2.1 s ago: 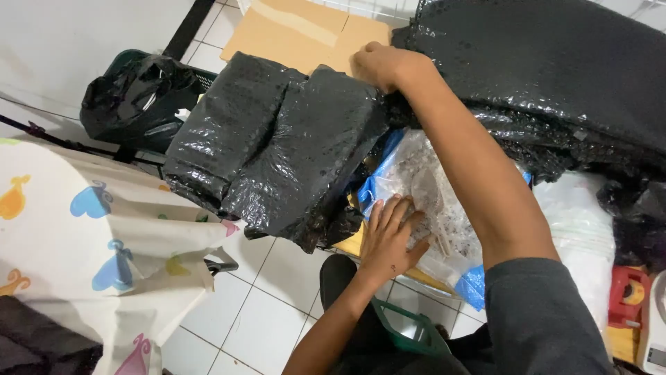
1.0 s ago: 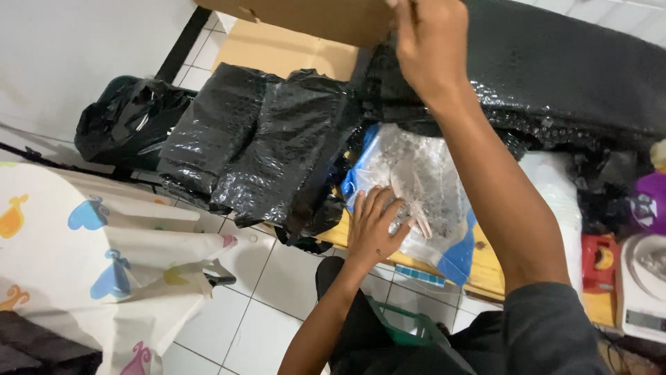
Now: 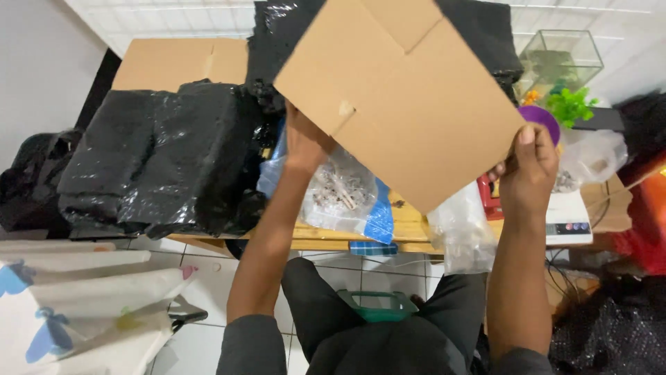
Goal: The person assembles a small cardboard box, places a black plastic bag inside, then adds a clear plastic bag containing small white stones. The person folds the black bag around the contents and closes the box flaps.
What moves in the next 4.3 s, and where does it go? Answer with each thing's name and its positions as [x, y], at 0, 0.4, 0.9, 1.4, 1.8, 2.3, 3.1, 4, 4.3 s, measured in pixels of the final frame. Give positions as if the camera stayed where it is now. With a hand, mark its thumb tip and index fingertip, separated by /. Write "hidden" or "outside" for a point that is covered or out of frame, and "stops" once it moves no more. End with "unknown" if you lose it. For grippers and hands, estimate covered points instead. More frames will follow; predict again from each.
small brown cardboard box: [401, 99] [421, 136] [413, 167] [428, 154] [386, 174] [388, 198] [388, 205] [396, 175] [397, 174]
left hand: [354, 116]/[347, 81] [349, 92]/[341, 53] [338, 78]/[325, 40] [350, 157]/[331, 130] [388, 179]/[364, 150] [402, 197]/[374, 162] [374, 199]/[349, 168] [355, 133]/[358, 107] [356, 132]/[360, 110]
right hand: [526, 129]/[515, 138] [535, 171]/[523, 181] [521, 197]/[510, 206] [532, 207]/[516, 197] [423, 265]/[429, 247] [406, 259]/[408, 229] [432, 241]/[406, 220] [457, 248]/[440, 224] [434, 242]/[439, 225]

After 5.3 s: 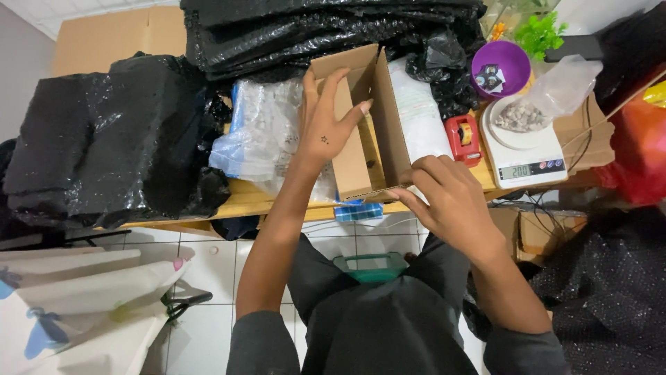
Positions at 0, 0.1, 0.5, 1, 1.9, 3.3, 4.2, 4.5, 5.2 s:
small brown cardboard box: [361, 125] [361, 123] [358, 122] [361, 125] [361, 127] [352, 139] [353, 131] [352, 130] [341, 128]
left hand: [367, 103]/[349, 71] [369, 104]/[345, 71] [361, 99]/[308, 60] [359, 117]/[337, 106] [379, 150]/[360, 118] [362, 144]/[347, 95] [362, 176]/[356, 165] [362, 169]/[359, 165] [338, 148]/[325, 169]
right hand: [390, 191]/[406, 181] [387, 187]/[406, 179] [371, 172]/[391, 146] [375, 168]/[396, 133] [380, 170]/[398, 125] [383, 195]/[370, 152] [371, 200]/[366, 161] [368, 187]/[367, 160] [362, 170]/[358, 159]

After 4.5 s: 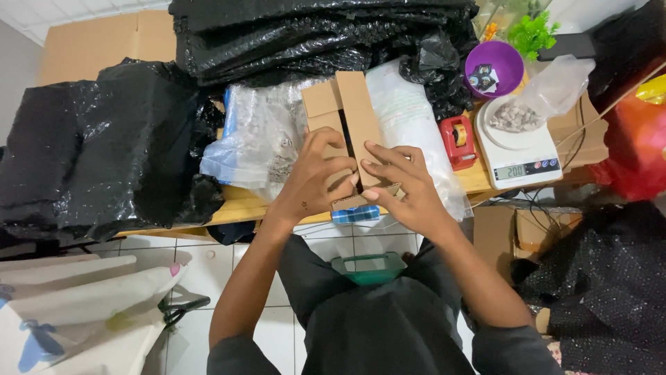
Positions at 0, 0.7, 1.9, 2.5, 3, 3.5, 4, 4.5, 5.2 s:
small brown cardboard box: [346, 135] [335, 134] [342, 129] [353, 130] [363, 139] [369, 122] [376, 147] [361, 147] [363, 149]
left hand: [357, 174]/[354, 170] [332, 154]/[319, 176] [365, 146]/[308, 111] [367, 158]/[310, 111] [362, 168]/[312, 124] [367, 199]/[324, 151] [308, 181]/[323, 154] [341, 161]/[328, 170] [315, 167]/[305, 151]
right hand: [363, 193]/[362, 165] [357, 177]/[353, 166] [360, 146]/[376, 112] [371, 181]/[401, 131] [382, 194]/[415, 150] [430, 202]/[425, 151] [449, 160]/[418, 139] [395, 154]/[397, 141] [417, 152]/[406, 140]

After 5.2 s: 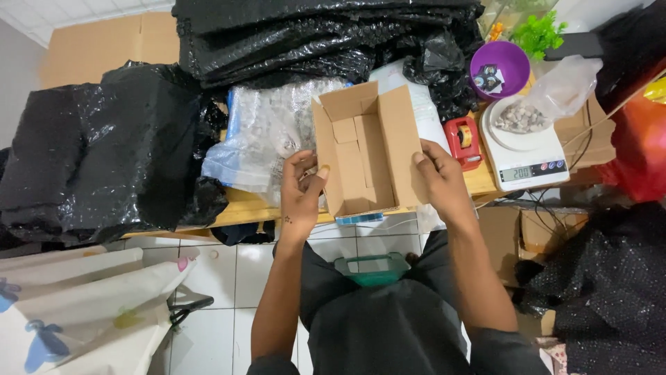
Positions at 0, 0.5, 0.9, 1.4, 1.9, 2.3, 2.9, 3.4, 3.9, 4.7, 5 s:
small brown cardboard box: [366, 151] [365, 154] [362, 154] [364, 153] [365, 155] [362, 153] [363, 156] [365, 159] [366, 160] [385, 158] [393, 154]
left hand: [318, 169]/[308, 154] [310, 176]/[310, 164] [316, 179]/[317, 161] [331, 181]/[331, 161] [372, 219]/[334, 161] [374, 227]/[344, 164] [366, 227]/[349, 193] [368, 224]/[350, 202] [372, 228]/[357, 177] [370, 201]/[357, 166] [389, 187]/[384, 158]
right hand: [421, 154]/[410, 142] [427, 159]/[420, 138] [407, 166]/[409, 144] [401, 169]/[401, 150] [384, 184]/[401, 150] [378, 191]/[398, 154] [370, 140]/[364, 101] [372, 110]/[365, 103] [367, 109]/[362, 97] [443, 76]/[441, 64] [444, 80]/[455, 47]

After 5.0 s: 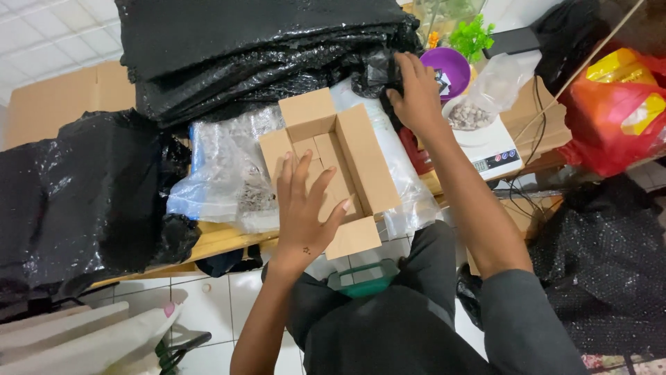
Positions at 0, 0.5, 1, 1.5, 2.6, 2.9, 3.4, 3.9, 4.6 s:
small black plastic bag: [383, 75] [399, 62] [375, 102] [278, 140] [311, 157] [318, 141] [358, 169] [339, 179] [345, 168]
left hand: [347, 199]/[335, 172] [370, 175]/[361, 139] [375, 152]/[343, 100] [264, 143]/[272, 132] [285, 157]/[290, 139] [254, 151]/[256, 137] [282, 160]/[271, 112] [304, 149]/[298, 134] [273, 147]/[275, 151]
right hand: [392, 90]/[396, 59] [428, 51]/[423, 62] [416, 94]/[394, 93] [359, 91]/[360, 68] [346, 164]/[332, 154] [374, 134]/[374, 124] [388, 140]/[378, 145] [415, 168]/[385, 111] [431, 109]/[416, 97]

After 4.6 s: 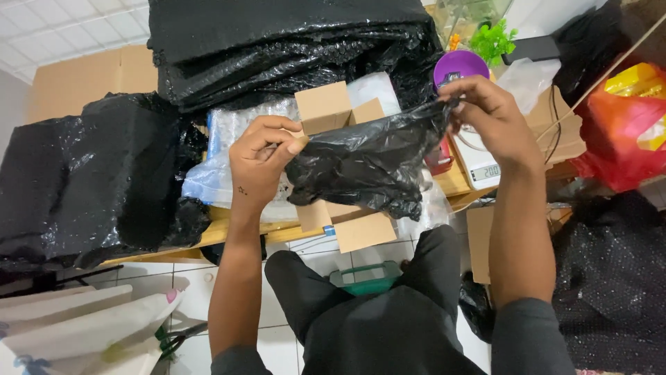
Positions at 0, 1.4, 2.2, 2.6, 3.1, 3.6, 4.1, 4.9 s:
small black plastic bag: [366, 161] [380, 168] [356, 176] [372, 179] [371, 169] [376, 175] [365, 167] [362, 145]
left hand: [299, 136]/[300, 140] [319, 143]/[304, 156] [289, 138]/[293, 160] [300, 144]/[293, 162] [295, 138]/[289, 161] [307, 134]/[296, 156] [300, 127]/[293, 124] [321, 208]/[326, 179]
right hand: [455, 109]/[441, 96] [467, 103]/[465, 104] [433, 135]/[427, 127] [471, 108]/[502, 133] [461, 134]/[463, 139] [481, 107]/[479, 81] [423, 206]/[421, 153] [430, 167]/[424, 150]

